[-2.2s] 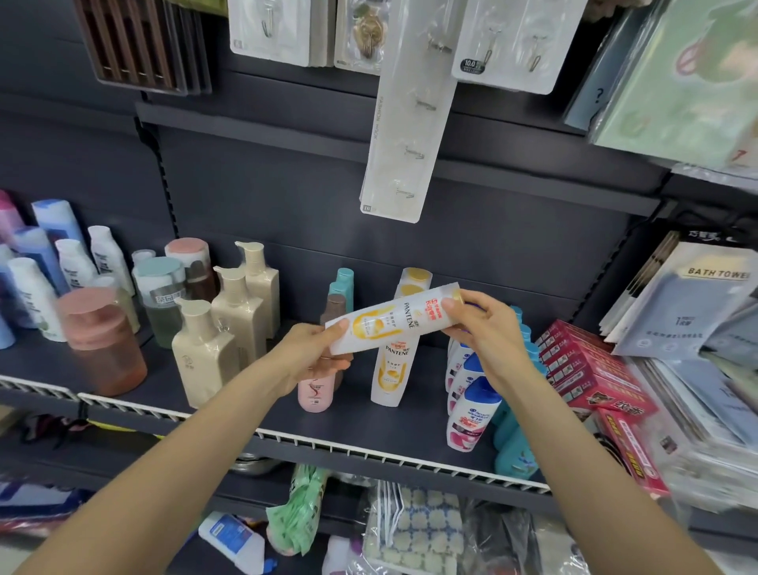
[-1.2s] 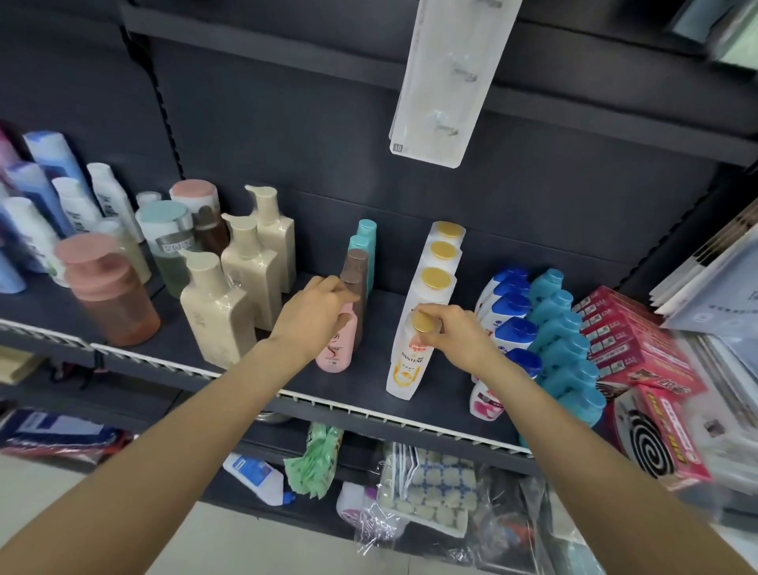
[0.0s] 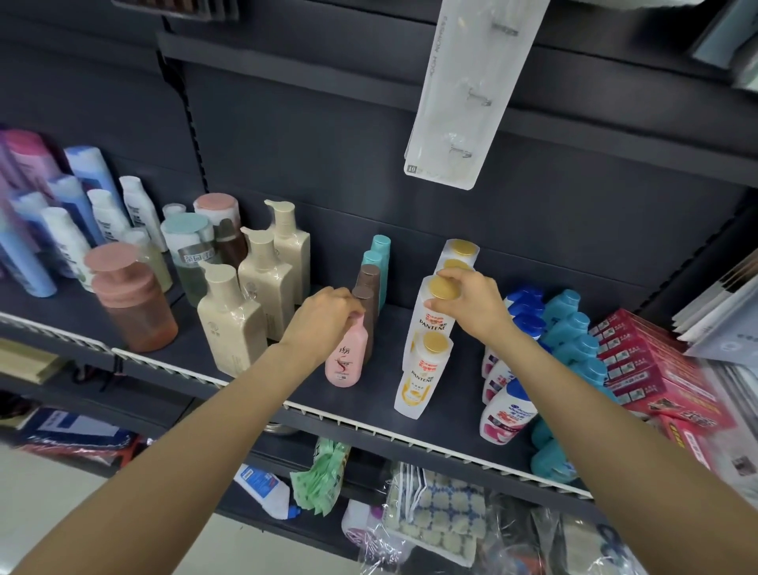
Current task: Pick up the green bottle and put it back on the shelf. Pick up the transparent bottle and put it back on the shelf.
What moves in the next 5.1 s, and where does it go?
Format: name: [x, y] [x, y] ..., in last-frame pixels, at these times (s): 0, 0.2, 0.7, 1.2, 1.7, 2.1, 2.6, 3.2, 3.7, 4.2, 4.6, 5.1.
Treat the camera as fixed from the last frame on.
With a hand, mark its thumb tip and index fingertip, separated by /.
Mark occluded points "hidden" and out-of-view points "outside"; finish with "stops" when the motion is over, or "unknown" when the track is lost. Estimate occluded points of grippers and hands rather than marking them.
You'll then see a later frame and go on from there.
white Pantene bottle with gold cap: [431, 317] [435, 300] [474, 233] [504, 236] [483, 278] [472, 266] [465, 266] [457, 249] [480, 237] [473, 243] [476, 241] [448, 302]
left hand: [354, 311]/[361, 308] [356, 311]/[362, 311] [427, 285]/[417, 226] [426, 256]/[434, 191] [410, 325]/[416, 252] [388, 296]/[386, 229] [403, 316]/[401, 240] [421, 293]/[424, 236] [405, 284]/[415, 186] [418, 316]/[420, 235] [395, 295]/[388, 259] [374, 302]/[371, 285]
right hand: [427, 299]/[440, 268] [434, 274]/[447, 241] [519, 192]/[536, 162] [598, 198]/[579, 204] [553, 254]/[574, 202] [538, 281]/[565, 202] [535, 240]/[538, 200] [536, 197]/[538, 150] [553, 159]/[539, 198] [535, 181]/[536, 197] [501, 195]/[524, 180] [446, 285]/[452, 257]

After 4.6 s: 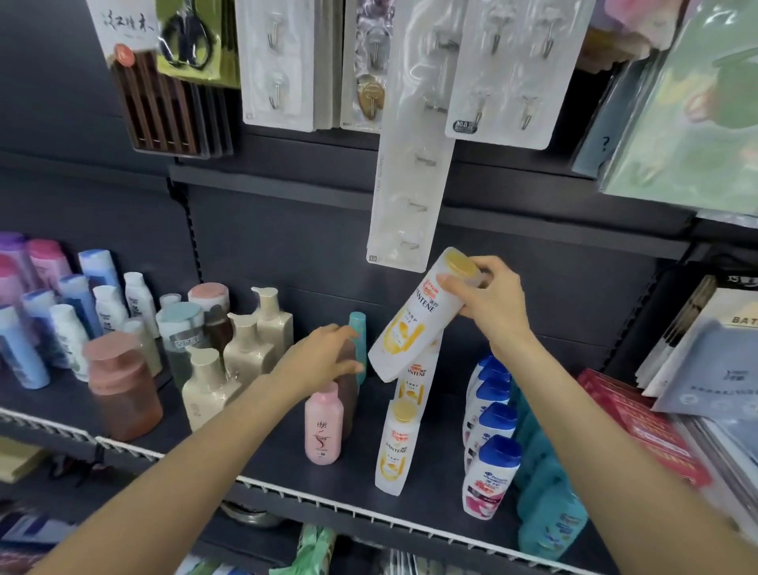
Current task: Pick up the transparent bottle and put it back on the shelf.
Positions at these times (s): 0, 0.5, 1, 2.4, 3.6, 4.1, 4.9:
white Pantene bottle with gold cap: [420, 317] [410, 372] [408, 383] stops
white Pantene bottle with gold cap: [415, 379] [415, 379] [415, 379] [418, 340] [417, 289] [393, 305] [388, 311]
left hand: [362, 366]/[356, 334] [346, 374]/[345, 358] [341, 382]/[348, 363] [354, 356]/[356, 335] [403, 315]/[395, 286] [358, 328]/[351, 273] [328, 360]/[317, 290]
right hand: [440, 277]/[459, 264] [410, 354]/[413, 329] [409, 384]/[411, 358] [414, 346]/[419, 328] [454, 266]/[459, 235] [440, 276]/[456, 253] [437, 313]/[449, 266]

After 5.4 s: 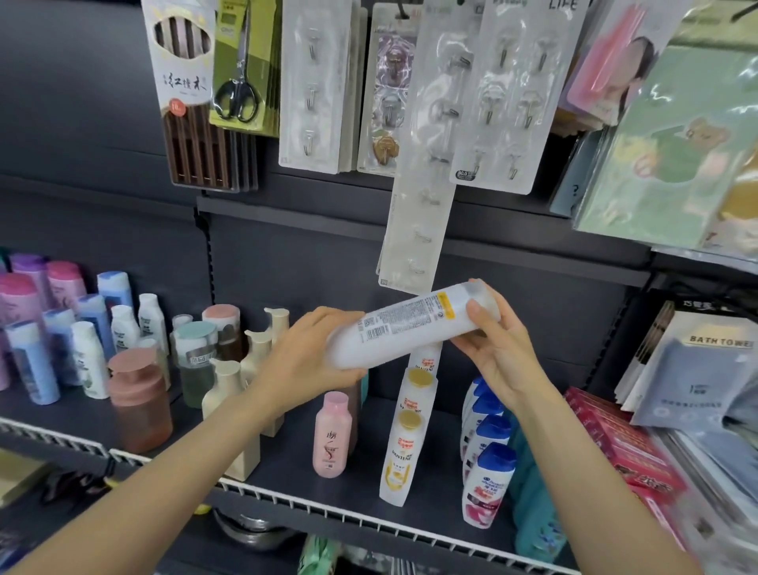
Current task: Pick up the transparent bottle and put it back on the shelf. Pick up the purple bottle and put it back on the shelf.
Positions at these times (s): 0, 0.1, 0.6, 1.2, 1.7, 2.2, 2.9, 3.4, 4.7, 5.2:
white Pantene bottle with gold cap: [411, 325] [410, 322] [415, 325] [426, 318] [431, 318] [422, 349] [424, 360] [430, 368] stops
white Pantene bottle with gold cap: [425, 358] [425, 358] [425, 358] [425, 358] [425, 358] [425, 358] [425, 358] [425, 343] [496, 311] [535, 316]
left hand: [364, 370]/[366, 313] [369, 367]/[368, 316] [362, 333]/[365, 322] [377, 325]/[382, 330] [369, 346]/[371, 343] [361, 365]/[363, 345] [360, 366]/[360, 355] [365, 356]/[363, 340] [480, 339]/[471, 312] [521, 333]/[518, 297]
right hand: [467, 305]/[463, 281] [474, 300]/[462, 284] [473, 293]/[466, 306] [470, 287]/[472, 296] [441, 299]/[450, 280] [421, 353]/[415, 328] [427, 372]/[422, 348] [425, 338]/[430, 327] [514, 296]/[523, 276] [580, 298]/[585, 300]

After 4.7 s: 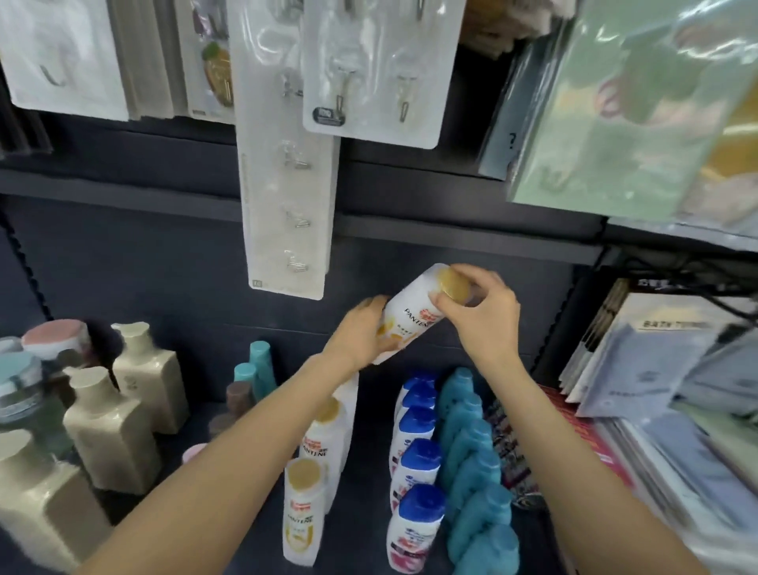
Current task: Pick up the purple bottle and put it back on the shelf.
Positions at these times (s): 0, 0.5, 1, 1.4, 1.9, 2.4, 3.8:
white Pantene bottle with gold cap: [417, 311] [471, 337] [457, 366] [432, 353] [424, 351] [405, 341] [371, 309]
left hand: [399, 347]/[388, 310] [443, 347]/[438, 297] [393, 387]/[397, 320] [364, 362]/[364, 296] [371, 376]/[362, 309] [338, 342]/[339, 323] [330, 362]/[324, 355]
right hand: [434, 293]/[446, 264] [517, 301]/[524, 299] [511, 339]/[522, 312] [481, 378]/[490, 315] [492, 347]/[480, 305] [469, 308]/[466, 318] [387, 283]/[408, 264]

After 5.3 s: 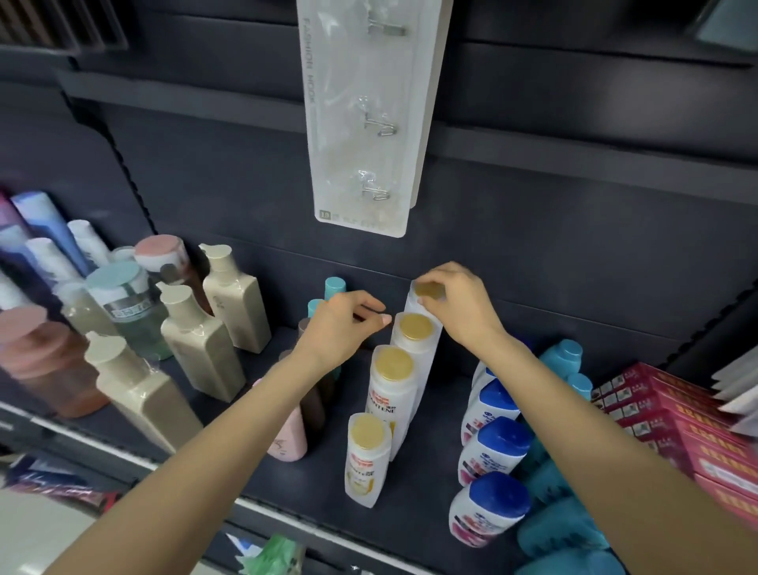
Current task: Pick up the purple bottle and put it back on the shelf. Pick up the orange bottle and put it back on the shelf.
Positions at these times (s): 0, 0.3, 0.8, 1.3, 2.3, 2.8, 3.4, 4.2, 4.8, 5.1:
pink bottle: [287, 435] [287, 435] [284, 424] [260, 415] [256, 378] [249, 379] [247, 369] [281, 431] [287, 440] [285, 443]
left hand: [387, 316]/[383, 308] [312, 355]/[316, 344] [267, 414]/[273, 383] [197, 395]/[201, 376] [120, 407]/[126, 364] [116, 406]/[125, 364] [92, 353]/[112, 336] [271, 413]/[277, 385] [280, 423]/[284, 402] [285, 410]/[283, 382]
right hand: [425, 294]/[418, 278] [377, 337]/[370, 320] [356, 438]/[361, 409] [301, 428]/[322, 393] [253, 440]/[297, 363] [253, 439]/[274, 365] [295, 386]/[297, 408] [352, 436]/[360, 404] [354, 435]/[360, 401] [359, 391]/[367, 359]

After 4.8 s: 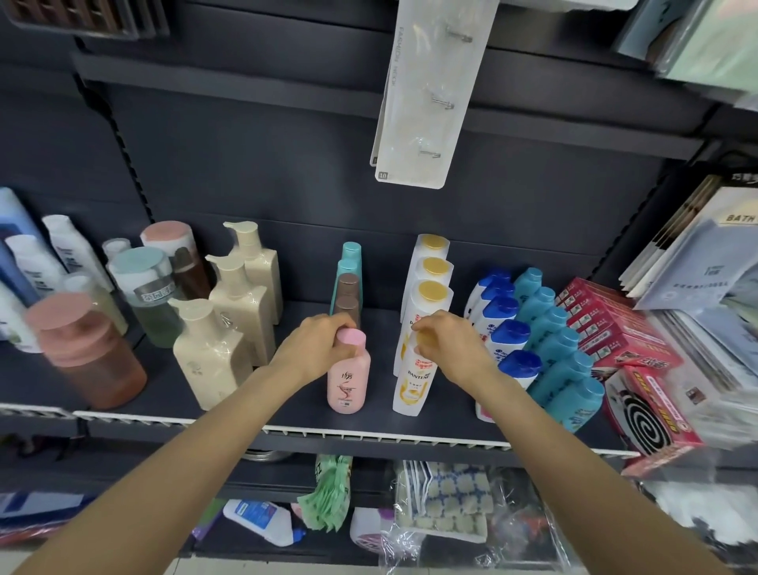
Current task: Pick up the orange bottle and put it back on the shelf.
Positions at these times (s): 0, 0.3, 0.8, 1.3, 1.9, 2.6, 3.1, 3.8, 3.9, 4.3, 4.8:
brown bottle: [347, 307] [347, 307] [350, 309] [351, 279] [323, 274] [317, 274] [331, 278] [339, 273] [346, 279] [361, 309] [360, 320]
left hand: [356, 348]/[353, 334] [364, 333]/[350, 317] [356, 320]/[349, 295] [339, 259]/[330, 243] [258, 272]/[249, 235] [257, 309]/[259, 275] [257, 283]/[269, 269] [319, 243]/[308, 233] [336, 249]/[322, 239] [364, 291]/[349, 276] [363, 309]/[349, 293]
right hand: [418, 343]/[413, 321] [420, 308]/[417, 287] [418, 299]/[418, 274] [401, 283]/[401, 263] [401, 255]/[392, 268] [397, 280]/[396, 216] [406, 256]/[404, 247] [419, 276]/[416, 267] [422, 281]/[418, 268] [416, 299]/[412, 274] [416, 300]/[412, 273]

